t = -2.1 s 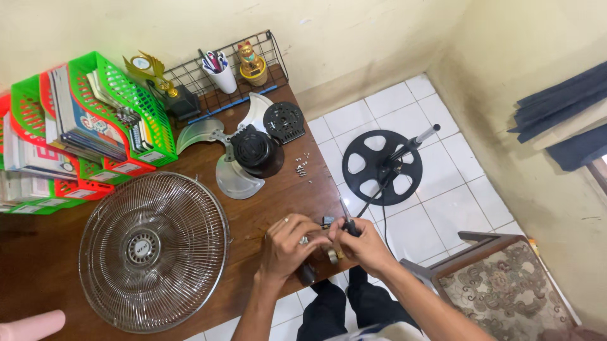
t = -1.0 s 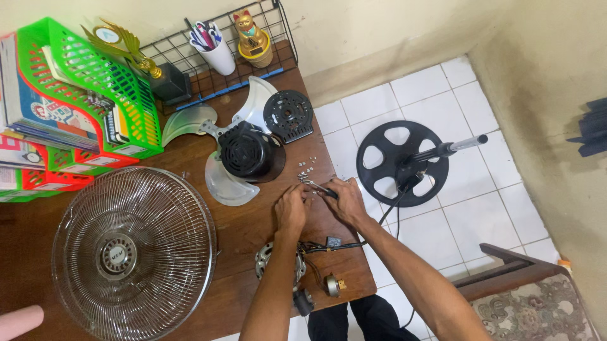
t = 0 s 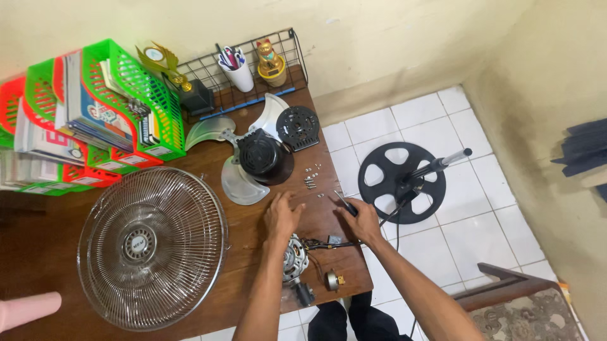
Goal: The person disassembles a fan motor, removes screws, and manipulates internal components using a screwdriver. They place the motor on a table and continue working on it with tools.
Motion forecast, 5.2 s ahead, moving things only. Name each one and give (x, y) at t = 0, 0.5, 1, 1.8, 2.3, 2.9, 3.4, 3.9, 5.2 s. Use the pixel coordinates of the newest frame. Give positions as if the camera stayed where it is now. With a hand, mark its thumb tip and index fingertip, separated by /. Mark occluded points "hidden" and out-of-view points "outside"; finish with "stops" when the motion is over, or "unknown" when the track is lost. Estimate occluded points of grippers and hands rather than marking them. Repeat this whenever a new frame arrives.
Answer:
black-handled screwdriver: (346, 204) (357, 219) (351, 254) (301, 299) (265, 291) (234, 260) (236, 256) (228, 258) (232, 259)
silver fan motor: (291, 259) (291, 259) (291, 259) (291, 259) (291, 259) (284, 251) (286, 248) (276, 260) (284, 252)
left hand: (303, 205)/(293, 193) (274, 235)/(264, 223) (275, 287)/(269, 275) (292, 317)/(289, 297) (263, 313)/(260, 292) (234, 271)/(226, 263) (237, 266)/(228, 261) (231, 271)/(226, 266) (276, 246)/(276, 245)
right hand: (338, 208)/(341, 199) (346, 233)/(348, 217) (344, 274)/(334, 261) (295, 307)/(292, 284) (258, 310)/(256, 289) (275, 282)/(266, 256) (281, 279)/(272, 255) (286, 279)/(288, 257) (280, 251)/(291, 240)

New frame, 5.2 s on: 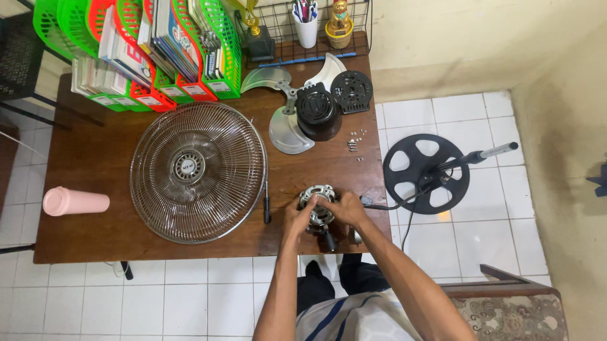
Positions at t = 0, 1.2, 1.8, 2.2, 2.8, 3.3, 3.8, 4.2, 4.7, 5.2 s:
left hand: (315, 196)/(312, 197) (315, 196)/(309, 197) (302, 196)/(305, 198) (313, 197)/(311, 199) (319, 195)/(312, 196) (314, 196)/(313, 199) (321, 197)/(315, 204) (323, 198)/(320, 206) (311, 207)/(309, 206) (306, 223)/(305, 202)
right hand: (318, 200)/(327, 194) (317, 201)/(328, 198) (317, 200)/(331, 190) (316, 204)/(332, 193) (322, 200)/(335, 191) (323, 202)/(334, 196) (323, 203)/(337, 205) (324, 202)/(338, 201) (322, 203)/(343, 190) (310, 224)/(331, 183)

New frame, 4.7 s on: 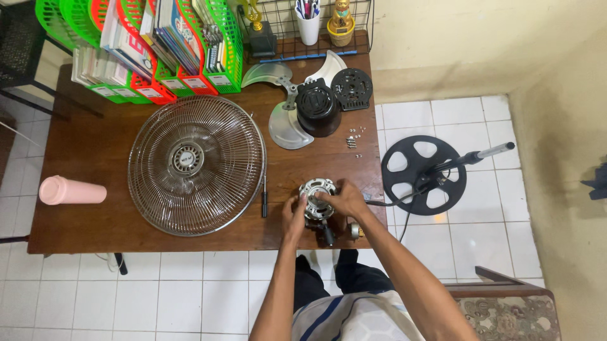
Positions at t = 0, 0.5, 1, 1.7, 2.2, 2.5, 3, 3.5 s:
left hand: (305, 200)/(303, 201) (300, 216)/(299, 196) (310, 192)/(301, 197) (312, 192)/(303, 198) (304, 191)/(298, 196) (302, 210)/(299, 199) (318, 217)/(311, 204) (316, 220)/(311, 205)
right hand: (316, 196)/(338, 185) (304, 216)/(326, 176) (316, 196)/(332, 180) (317, 196)/(329, 184) (312, 194)/(330, 178) (302, 211)/(326, 175) (316, 221)/(320, 175) (320, 221)/(320, 175)

